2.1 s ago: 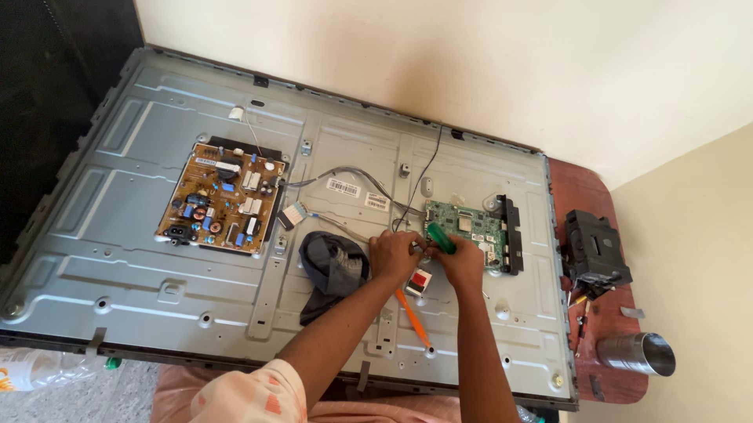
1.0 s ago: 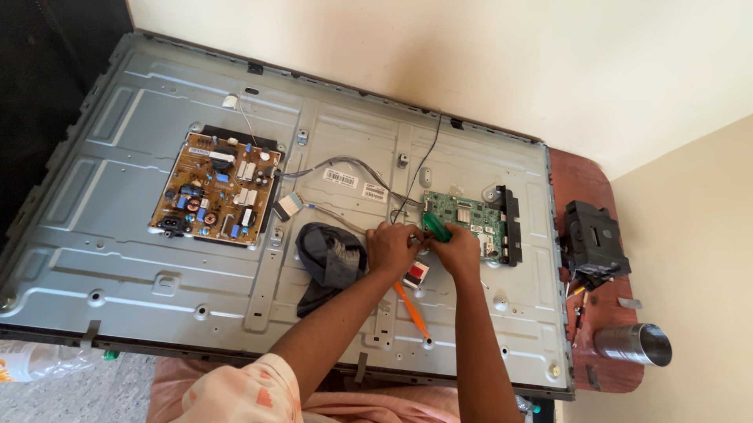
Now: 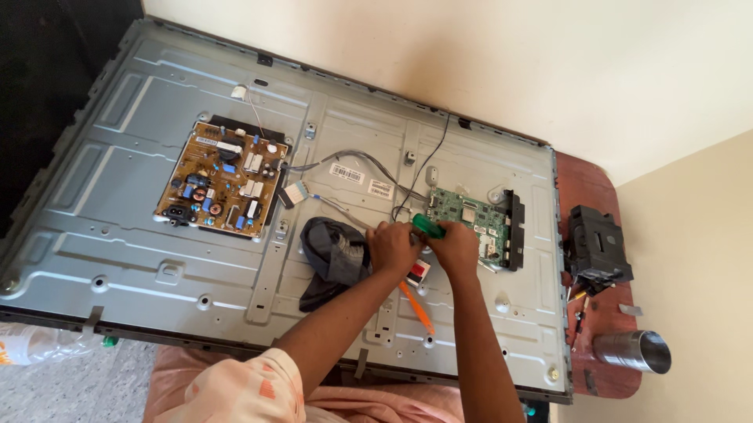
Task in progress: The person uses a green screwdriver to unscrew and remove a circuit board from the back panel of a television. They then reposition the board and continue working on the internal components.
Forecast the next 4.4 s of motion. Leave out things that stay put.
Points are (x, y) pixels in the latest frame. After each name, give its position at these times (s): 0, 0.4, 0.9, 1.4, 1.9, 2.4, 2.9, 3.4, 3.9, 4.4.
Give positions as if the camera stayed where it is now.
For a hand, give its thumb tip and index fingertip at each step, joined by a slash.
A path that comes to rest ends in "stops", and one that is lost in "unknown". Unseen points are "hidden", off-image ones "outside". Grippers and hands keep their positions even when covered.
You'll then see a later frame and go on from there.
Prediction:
green-handled screwdriver: (429, 228) (439, 236) (435, 236) (468, 239) (459, 240) (460, 240) (460, 240) (457, 238) (439, 240) (435, 239)
right hand: (422, 236)/(435, 231) (432, 244)/(443, 236) (429, 243)/(440, 239) (457, 240)/(468, 233) (450, 244)/(461, 237) (451, 243)/(461, 237) (452, 243)/(461, 237) (447, 243)/(457, 233) (436, 246)/(439, 232) (430, 245)/(437, 236)

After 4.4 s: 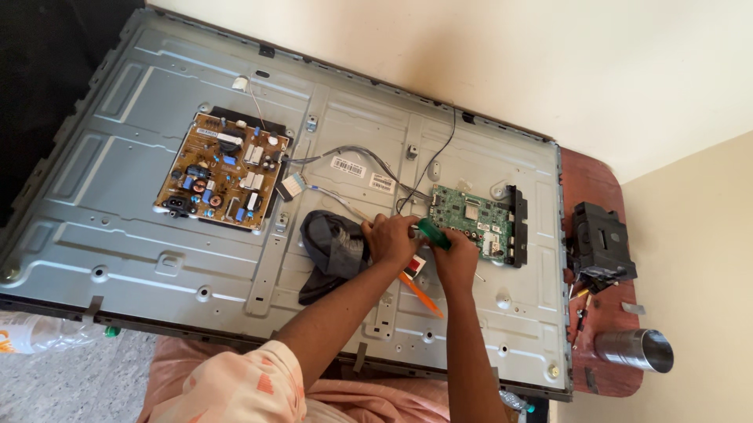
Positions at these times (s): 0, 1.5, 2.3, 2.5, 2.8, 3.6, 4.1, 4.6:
green-handled screwdriver: (434, 234) (429, 231) (434, 228) (452, 225) (498, 230) (495, 234) (489, 233) (488, 233)
right hand: (429, 239)/(436, 230) (435, 239)/(436, 229) (428, 238)/(439, 231) (439, 232)/(451, 223) (479, 221)/(481, 226) (478, 221)/(476, 219) stops

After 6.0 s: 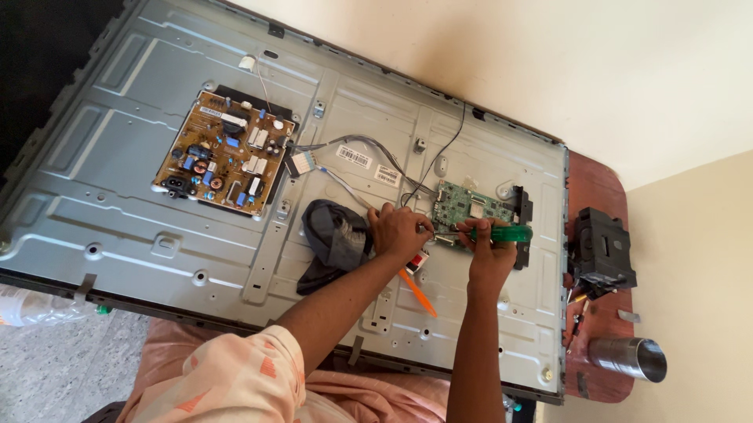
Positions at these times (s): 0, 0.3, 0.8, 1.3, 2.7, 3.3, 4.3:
green-handled screwdriver: (497, 235) (495, 233) (495, 233) (492, 233) (489, 224) (488, 225) (470, 218)
right hand: (484, 220)/(479, 221) (482, 218)/(478, 219) (482, 218)/(479, 220) (478, 219)/(475, 220) (476, 213)/(476, 215) (473, 213)/(475, 216) (445, 216)/(468, 210)

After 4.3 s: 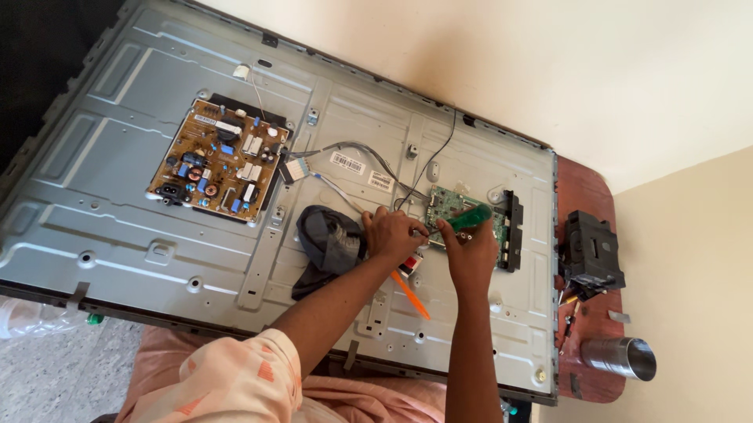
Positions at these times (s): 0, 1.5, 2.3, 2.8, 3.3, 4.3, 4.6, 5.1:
green-handled screwdriver: (464, 221) (444, 216) (460, 223) (452, 223) (455, 224) (444, 215) (453, 216) (445, 217)
left hand: (428, 243)/(423, 237) (223, 250)/(207, 219) (223, 247)/(208, 218) (222, 246)/(207, 218) (223, 248)/(209, 218) (221, 246)/(207, 218) stops
right hand: (439, 219)/(462, 214) (447, 200)/(460, 192) (460, 202)/(473, 198) (453, 203)/(467, 193) (458, 203)/(478, 207) (458, 202)/(452, 194) (450, 195)/(461, 201) (457, 196)/(463, 184)

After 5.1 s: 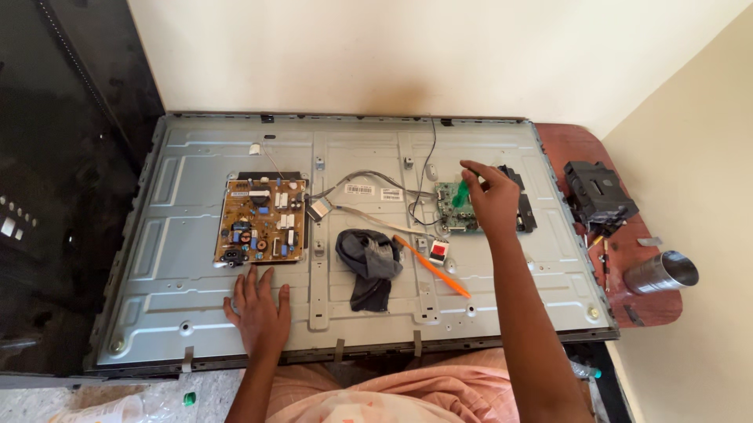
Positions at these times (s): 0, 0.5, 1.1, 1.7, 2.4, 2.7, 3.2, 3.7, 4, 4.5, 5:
right hand: (464, 173)/(465, 163) (484, 177)/(473, 185) (463, 176)/(476, 177) (473, 176)/(478, 165) (466, 180)/(474, 167) (468, 178)/(474, 169) (466, 182)/(467, 168) (476, 184)/(472, 168) (462, 180)/(470, 178) (466, 175)/(463, 175) (467, 188)/(476, 178)

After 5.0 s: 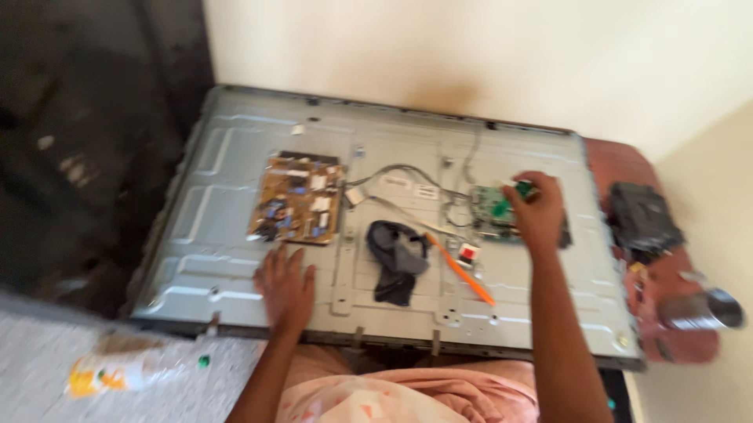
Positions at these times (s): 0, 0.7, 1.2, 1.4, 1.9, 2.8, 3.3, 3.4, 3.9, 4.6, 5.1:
green-handled screwdriver: (509, 201) (508, 201) (503, 193) (508, 191) (501, 198) (505, 201) (508, 197) (509, 198) (571, 175) (516, 231) (514, 230)
right hand: (506, 190)/(517, 181) (505, 179)/(510, 177) (493, 179)/(507, 177) (504, 172)/(508, 172) (499, 176)/(502, 171) (507, 187)/(508, 185) (504, 182)/(516, 179) (506, 183)/(520, 180) (553, 175)/(565, 173) (502, 232)/(518, 222) (500, 231)/(516, 218)

